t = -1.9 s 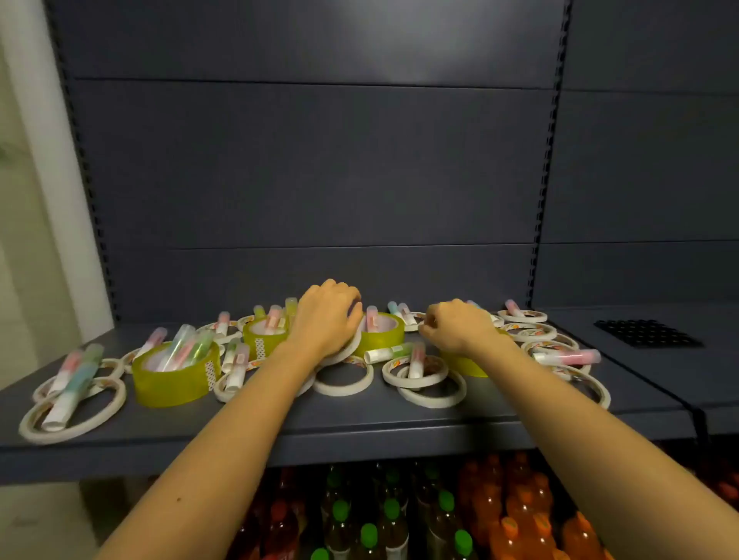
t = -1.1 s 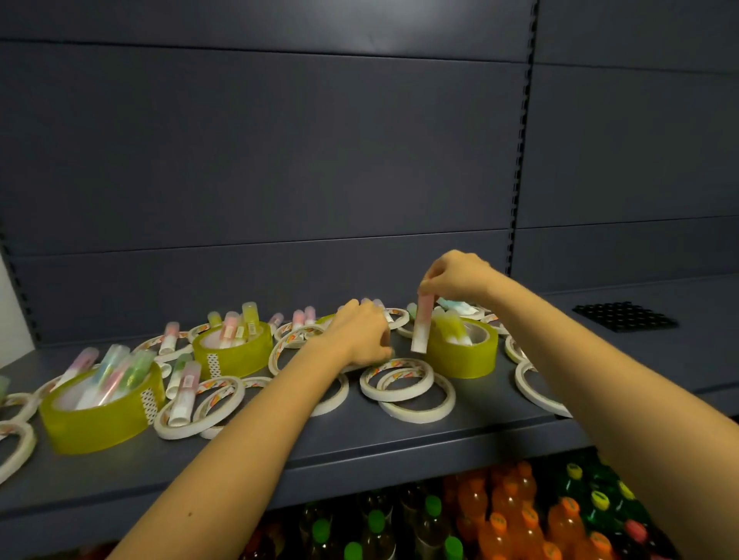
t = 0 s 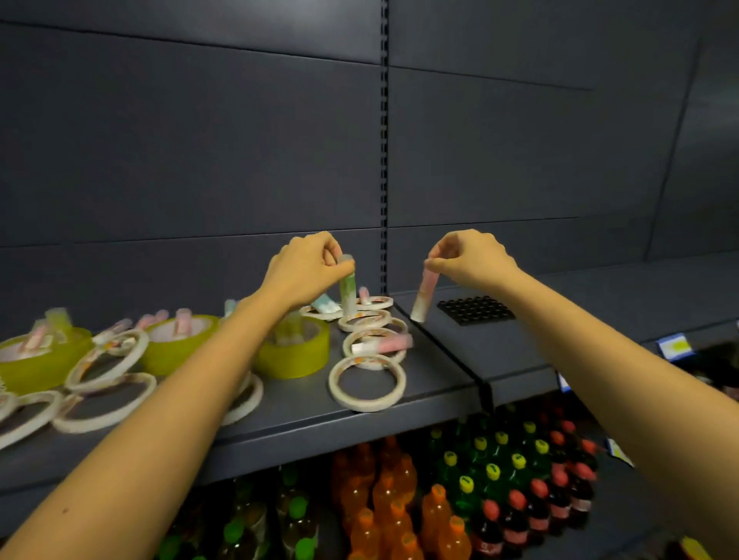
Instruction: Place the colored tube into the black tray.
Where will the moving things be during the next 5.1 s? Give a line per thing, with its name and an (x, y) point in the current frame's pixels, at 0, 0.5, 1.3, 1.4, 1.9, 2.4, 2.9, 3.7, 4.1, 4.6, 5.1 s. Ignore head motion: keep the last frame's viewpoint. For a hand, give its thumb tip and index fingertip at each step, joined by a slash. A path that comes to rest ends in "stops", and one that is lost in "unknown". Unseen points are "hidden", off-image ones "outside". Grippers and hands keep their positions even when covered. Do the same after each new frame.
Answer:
green tube: (348, 289) (456, 296) (447, 284) (446, 285) (446, 288) (445, 278) stops
pink tube: (425, 292) (498, 295) (469, 275) (467, 275) (456, 284) (454, 278) stops
pink tube: (383, 344) (383, 344) (383, 344) (383, 344) (383, 344) (383, 344) (383, 344) (377, 330) (368, 288) (372, 286) (438, 263)
blue tube: (320, 306) (320, 306) (320, 306) (320, 306) (320, 306) (320, 306) (320, 306) (320, 306) (320, 306) (322, 302) (377, 256)
left hand: (351, 258)/(342, 261) (455, 272)/(444, 274) (449, 266)/(440, 267) (449, 266)/(439, 266) (452, 259)/(438, 267) (437, 252)/(424, 251) (341, 266)/(325, 272) (308, 272)/(304, 282) (319, 290)/(307, 292) (324, 289)/(320, 285) (385, 233)/(379, 226)
right hand: (424, 259)/(427, 260) (498, 266)/(497, 264) (468, 254)/(466, 250) (465, 254)/(463, 250) (452, 263)/(452, 259) (457, 257)/(443, 254) (401, 274)/(390, 274) (383, 322)/(388, 315) (365, 274)/(370, 271) (371, 270)/(374, 267) (439, 248)/(442, 243)

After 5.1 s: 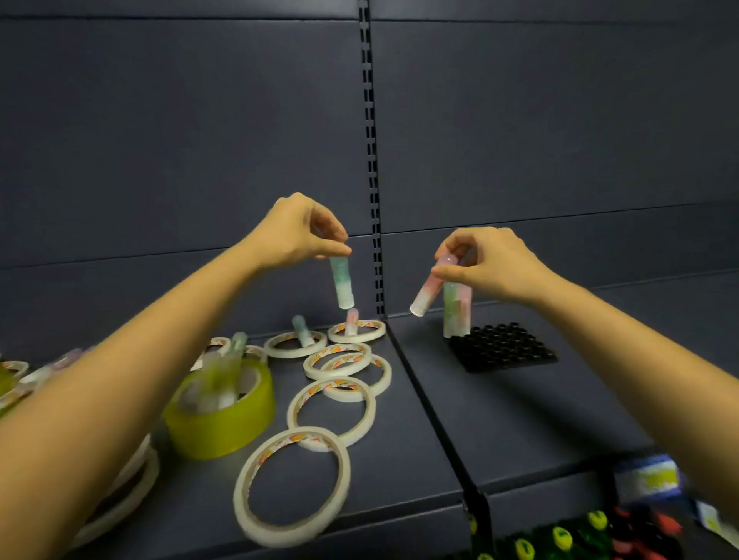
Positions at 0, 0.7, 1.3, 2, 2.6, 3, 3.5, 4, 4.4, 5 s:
pink tube: (431, 288) (516, 291) (498, 302) (491, 305) stops
blue tube: (342, 281) (499, 304) (484, 311) (478, 305) stops
blue tube: (303, 331) (303, 331) (303, 331) (303, 331) (303, 331) (303, 331) (305, 335) (314, 310) (408, 281) (517, 302)
pink tube: (352, 322) (352, 322) (352, 322) (352, 322) (352, 323) (362, 312) (375, 299) (404, 287) (479, 270) (534, 291)
left hand: (351, 249)/(346, 239) (511, 280)/(498, 267) (494, 281)/(484, 271) (433, 271)/(436, 265) (289, 304)/(288, 299) (272, 312)/(275, 310) (317, 310)/(285, 314) (325, 296)/(304, 304) (413, 271)/(401, 267) (524, 288)/(510, 280)
right hand: (429, 268)/(435, 261) (526, 273)/(522, 257) (503, 281)/(503, 266) (485, 265)/(482, 263) (362, 307)/(368, 304) (339, 316)/(359, 295) (364, 285)/(369, 265) (391, 271)/(399, 253) (472, 254)/(478, 238) (533, 282)/(533, 264)

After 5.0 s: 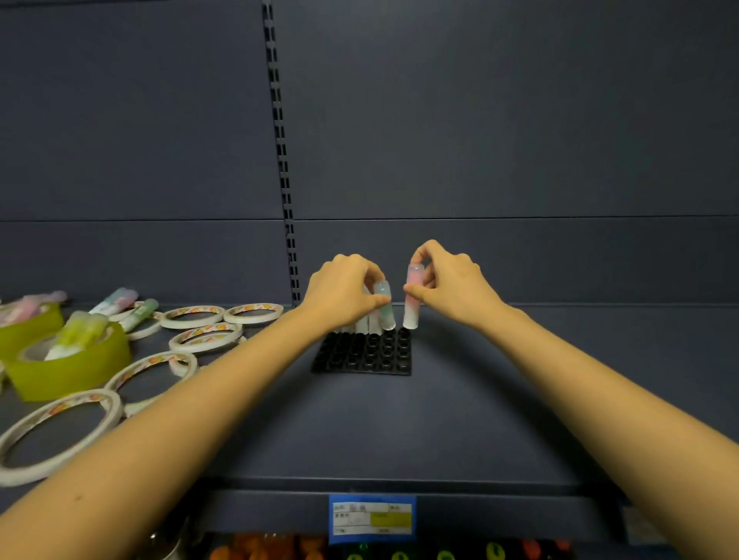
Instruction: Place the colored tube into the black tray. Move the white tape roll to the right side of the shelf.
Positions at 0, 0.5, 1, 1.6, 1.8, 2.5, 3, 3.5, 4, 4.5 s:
white tape roll: (55, 435) (55, 435) (55, 435) (55, 435) (55, 435) (63, 429) (285, 395) (721, 498) outside outside
white tape roll: (150, 382) (150, 382) (150, 382) (150, 382) (150, 382) (157, 384) (405, 389) outside outside outside
left hand: (390, 292)/(385, 281) (397, 287)/(392, 273) (386, 284)/(394, 264) (213, 292)/(219, 290) (137, 322)/(143, 323) (71, 397)/(39, 407) (276, 357)/(256, 371) (639, 432)/(621, 449) outside (731, 371)/(719, 384)
right hand: (403, 286)/(413, 267) (407, 289)/(418, 267) (401, 291)/(405, 273) (363, 265)/(355, 246) (275, 298)/(271, 295) (168, 368)/(213, 375) (432, 371)/(475, 402) outside outside outside

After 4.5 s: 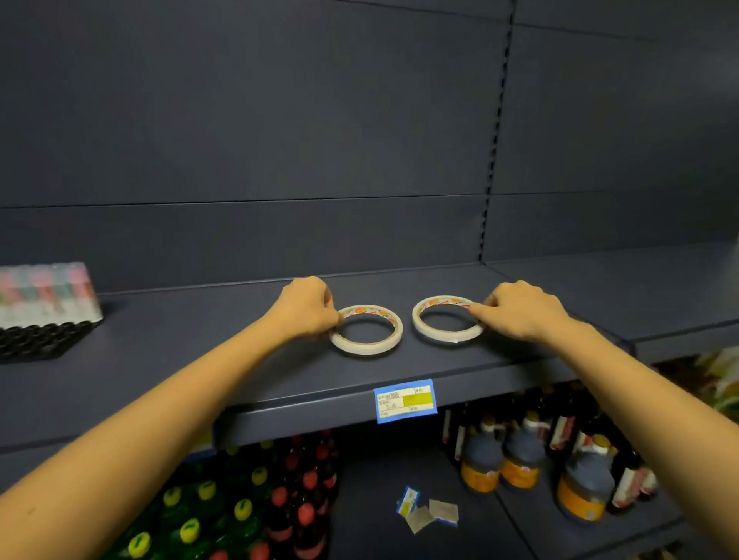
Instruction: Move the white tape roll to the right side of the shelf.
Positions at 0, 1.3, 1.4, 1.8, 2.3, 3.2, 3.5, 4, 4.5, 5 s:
white tape roll: outside outside outside outside outside outside outside outside (300, 459) (453, 345)
white tape roll: outside outside outside outside outside outside outside outside (161, 410) (343, 330)
left hand: (337, 316)/(327, 327) outside outside outside outside outside outside outside (142, 373)/(94, 396) (324, 308)/(288, 323)
right hand: (462, 298)/(476, 317) outside outside outside outside outside outside (25, 356)/(39, 416) (352, 426)/(406, 493) (484, 323)/(518, 364)

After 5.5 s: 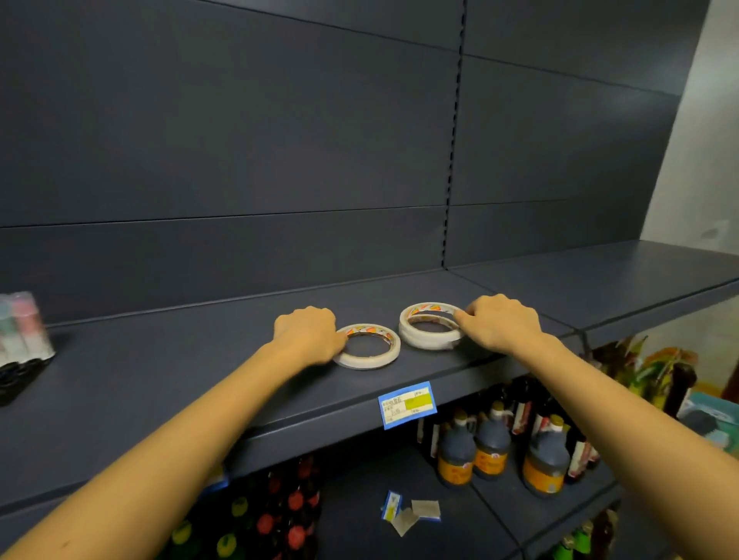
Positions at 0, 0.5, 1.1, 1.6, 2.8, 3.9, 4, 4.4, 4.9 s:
white tape roll: outside outside outside outside outside outside (25, 455) (297, 469) (453, 350)
white tape roll: outside outside outside outside outside outside outside (136, 414) (343, 343)
left hand: (344, 326)/(321, 339) (259, 328)/(234, 339) unknown
right hand: (451, 303)/(474, 326) (369, 294)/(371, 289) outside outside outside (18, 400)/(66, 403) (85, 415)/(136, 420) (352, 429)/(384, 453) (477, 329)/(503, 340)

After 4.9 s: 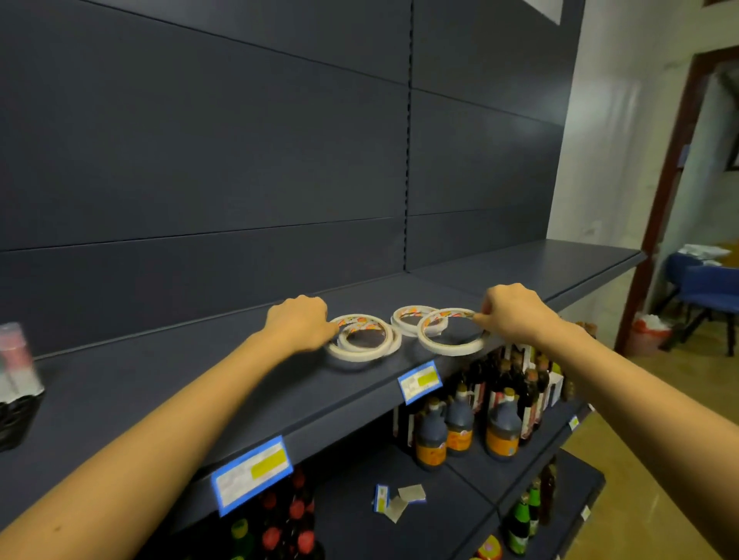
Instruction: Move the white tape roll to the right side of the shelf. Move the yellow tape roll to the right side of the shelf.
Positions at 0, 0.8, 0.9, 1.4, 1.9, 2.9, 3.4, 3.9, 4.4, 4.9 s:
white tape roll: (453, 330) (421, 315) (421, 315) hidden hidden hidden hidden hidden hidden hidden
white tape roll: (359, 337) (378, 327) (378, 327) (378, 327) hidden hidden hidden hidden hidden hidden
left hand: (336, 322)/(317, 331) (309, 297)/(291, 311) (291, 301)/(273, 313) (53, 466)/(5, 493) unknown
right hand: (466, 312)/(485, 319) (393, 281)/(398, 277) (368, 285)/(366, 279) (200, 382)/(174, 376) outside unknown

